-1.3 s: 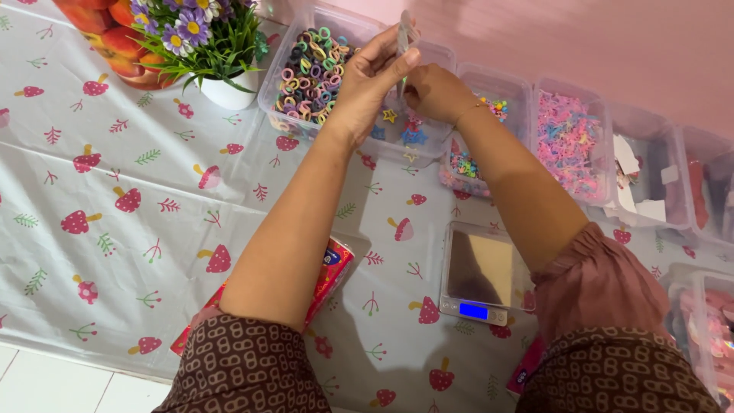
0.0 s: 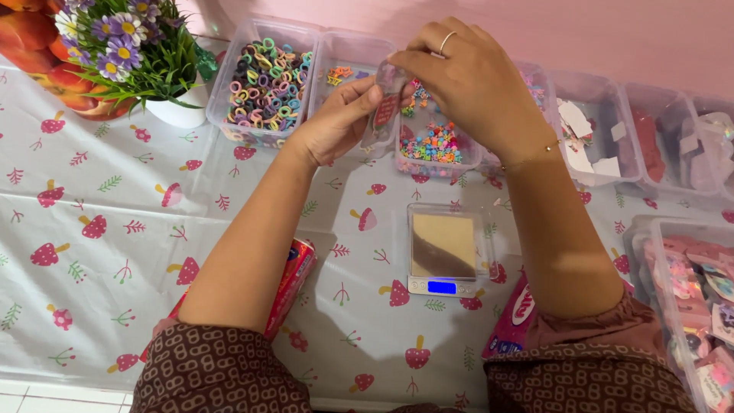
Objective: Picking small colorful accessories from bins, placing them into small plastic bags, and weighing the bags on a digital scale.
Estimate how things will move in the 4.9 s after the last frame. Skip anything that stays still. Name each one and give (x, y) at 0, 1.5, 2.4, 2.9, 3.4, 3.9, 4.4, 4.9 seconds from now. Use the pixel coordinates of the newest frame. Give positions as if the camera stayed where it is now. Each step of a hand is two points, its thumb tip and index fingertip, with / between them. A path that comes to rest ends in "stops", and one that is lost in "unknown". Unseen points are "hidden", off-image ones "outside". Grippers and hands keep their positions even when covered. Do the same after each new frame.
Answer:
clear holographic pouch with red label: (385, 101) (354, 62) (323, 49) (326, 55) (324, 55) (326, 47) stops
left hand: (379, 93)/(408, 85) (349, 64)/(370, 35) (329, 50)/(330, 23) (330, 49)/(331, 23) (330, 49)/(331, 25) (333, 49)/(334, 23) stops
right hand: (418, 71)/(395, 61) (402, 51)/(394, 47) (362, 90)/(367, 86) (358, 77)/(359, 77) (360, 76)/(359, 77) (366, 111)/(358, 102) (377, 124)/(376, 118) (373, 109)/(375, 109)

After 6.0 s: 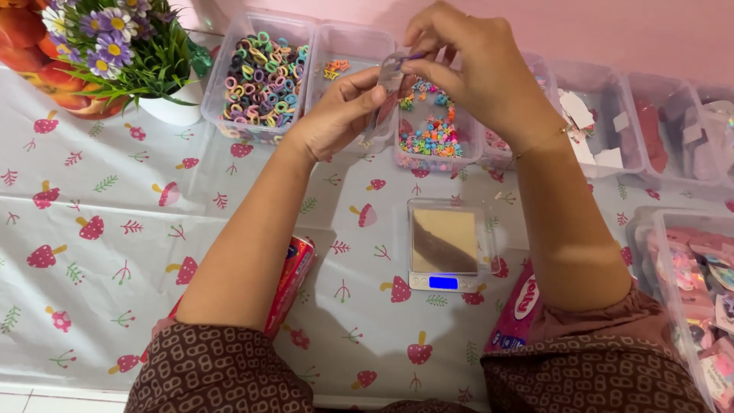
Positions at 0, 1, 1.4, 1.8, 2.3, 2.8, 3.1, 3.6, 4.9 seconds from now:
clear holographic pouch with red label: (385, 92) (386, 100) (398, 75) (413, 80) (425, 83) (412, 86) (407, 91) (408, 89) outside
left hand: (385, 94)/(408, 72) (384, 93)/(412, 88) (402, 75)/(424, 70) (401, 71)/(416, 93) (411, 74)/(429, 88) (402, 71)/(399, 71) (398, 70)/(401, 74) (402, 72)/(403, 74) (372, 69)/(373, 73)
right hand: (409, 64)/(406, 58) (394, 109)/(395, 106) (398, 74)/(404, 73) (402, 72)/(416, 52) (418, 83)/(413, 63) (412, 72)/(414, 73) (407, 77)/(413, 85) (406, 77)/(417, 83) outside

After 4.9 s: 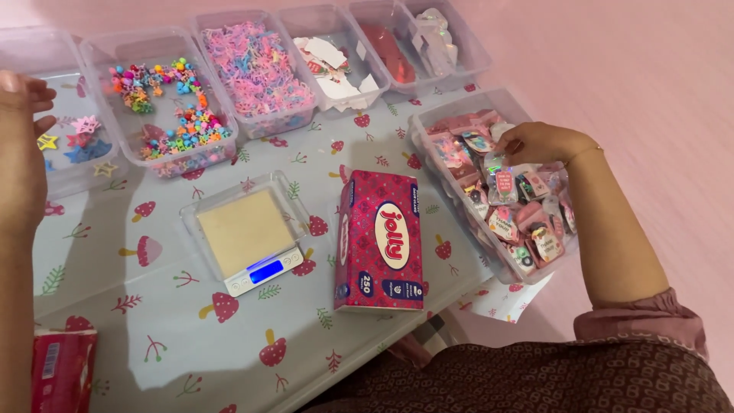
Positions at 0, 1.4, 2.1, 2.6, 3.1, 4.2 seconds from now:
pink zip pouch: hidden (385, 53) outside (82, 94) (82, 84) (57, 79)
left hand: (12, 80)/(44, 85) (45, 96)/(62, 108) (126, 119)/(90, 87) (132, 112)/(35, 48) (134, 116)/(48, 53) (109, 106)/(8, 40)
right hand: (505, 161)/(501, 158) (412, 82)/(408, 78) outside (63, 69)/(40, 71) (85, 84)/(71, 61) (78, 82)/(72, 83)

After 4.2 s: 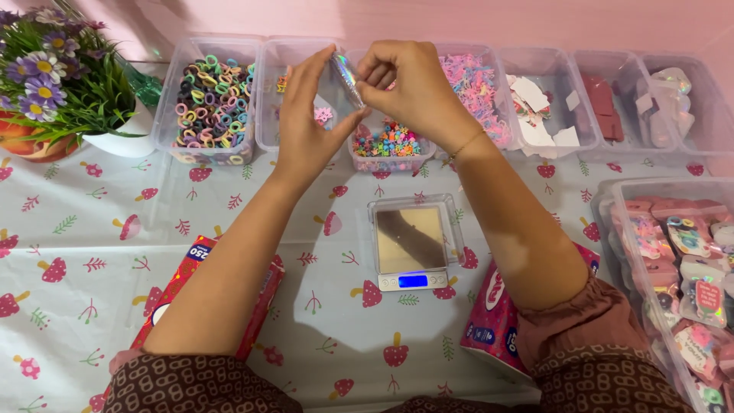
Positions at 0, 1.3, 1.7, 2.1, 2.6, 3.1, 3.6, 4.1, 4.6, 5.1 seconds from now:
pink zip pouch: (347, 83) (344, 98) (367, 116) (336, 78) (343, 90) (336, 86) (334, 93) (331, 87) (330, 94) (341, 107)
left hand: (367, 107)/(335, 51) (329, 78)/(367, 77) (349, 86)/(346, 95) (335, 83)/(336, 85) (353, 96)/(343, 88) (347, 93)/(345, 89) (329, 85)/(335, 98) (338, 82)/(331, 105) (337, 95)/(319, 113) (349, 118)/(326, 129)
right hand: (358, 87)/(356, 87) (346, 94)/(350, 74) (350, 91)/(355, 66) (332, 84)/(338, 84) (349, 86)/(349, 92) (352, 86)/(364, 102) (348, 83)/(354, 96) (344, 83)/(345, 97) (343, 91)/(342, 94) (358, 106)/(350, 100)

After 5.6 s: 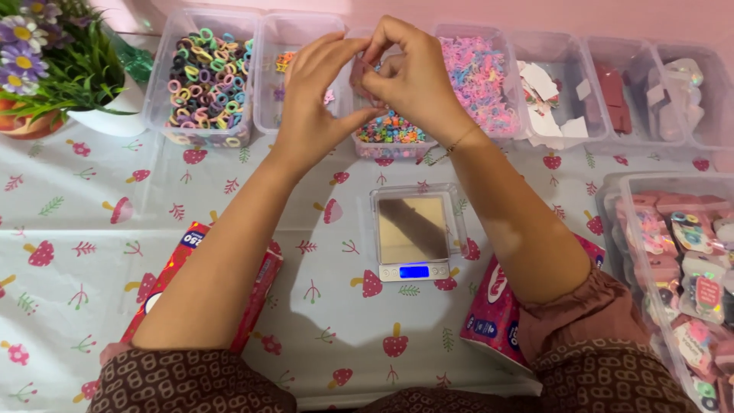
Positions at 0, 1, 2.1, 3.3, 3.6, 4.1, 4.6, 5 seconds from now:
pink zip pouch: (365, 80) (353, 83) (361, 79) (364, 81) (364, 82) (365, 79) (368, 100) (362, 120)
white thank-you card: hidden hidden hidden (524, 69) (540, 68) outside (404, 48) (379, 72)
left hand: (388, 111)/(367, 46) (377, 103)/(358, 45) (376, 106)/(354, 41) (381, 109)/(361, 43) (381, 109)/(361, 43) (381, 105)/(364, 46) (371, 106)/(384, 78) (357, 98)/(395, 92)
right hand: (364, 73)/(372, 65) (531, 11)/(530, 15) (571, 69)/(563, 70) (520, 79)/(522, 92) (558, 59)/(550, 60) outside (403, 57)/(405, 47) (391, 63)/(379, 61)

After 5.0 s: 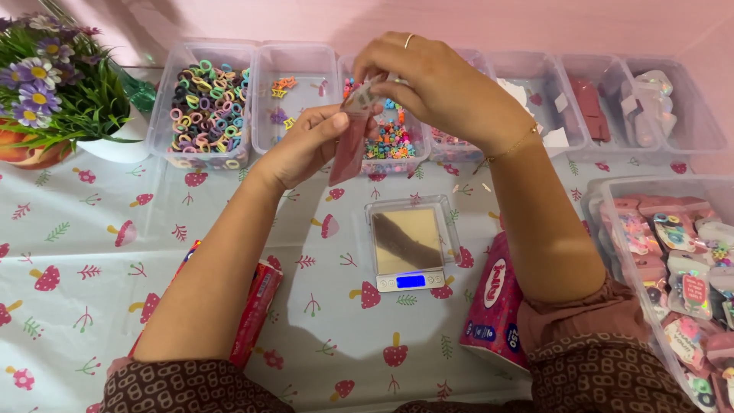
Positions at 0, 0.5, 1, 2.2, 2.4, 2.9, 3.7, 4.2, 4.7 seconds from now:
pink zip pouch: (350, 140) (355, 141) (357, 144) (349, 97) (348, 95) (343, 94) (345, 101) stops
white thank-you card: (362, 96) (357, 129) (357, 145) hidden hidden hidden hidden hidden hidden
bunch of small pink elastic bands: hidden hidden hidden (463, 97) (466, 90) (438, 130) (402, 228) (400, 233) (400, 238)
left hand: (344, 120)/(379, 113) (339, 113)/(379, 119) (344, 114)/(371, 125) (349, 110)/(357, 85) stops
right hand: (373, 88)/(361, 86) (343, 111)/(349, 101) (352, 132)/(352, 110) (465, 96)/(458, 94) (463, 91)/(463, 88) (443, 132)/(434, 129) (419, 224)/(423, 232) (410, 228)/(430, 230) (408, 236)/(423, 232)

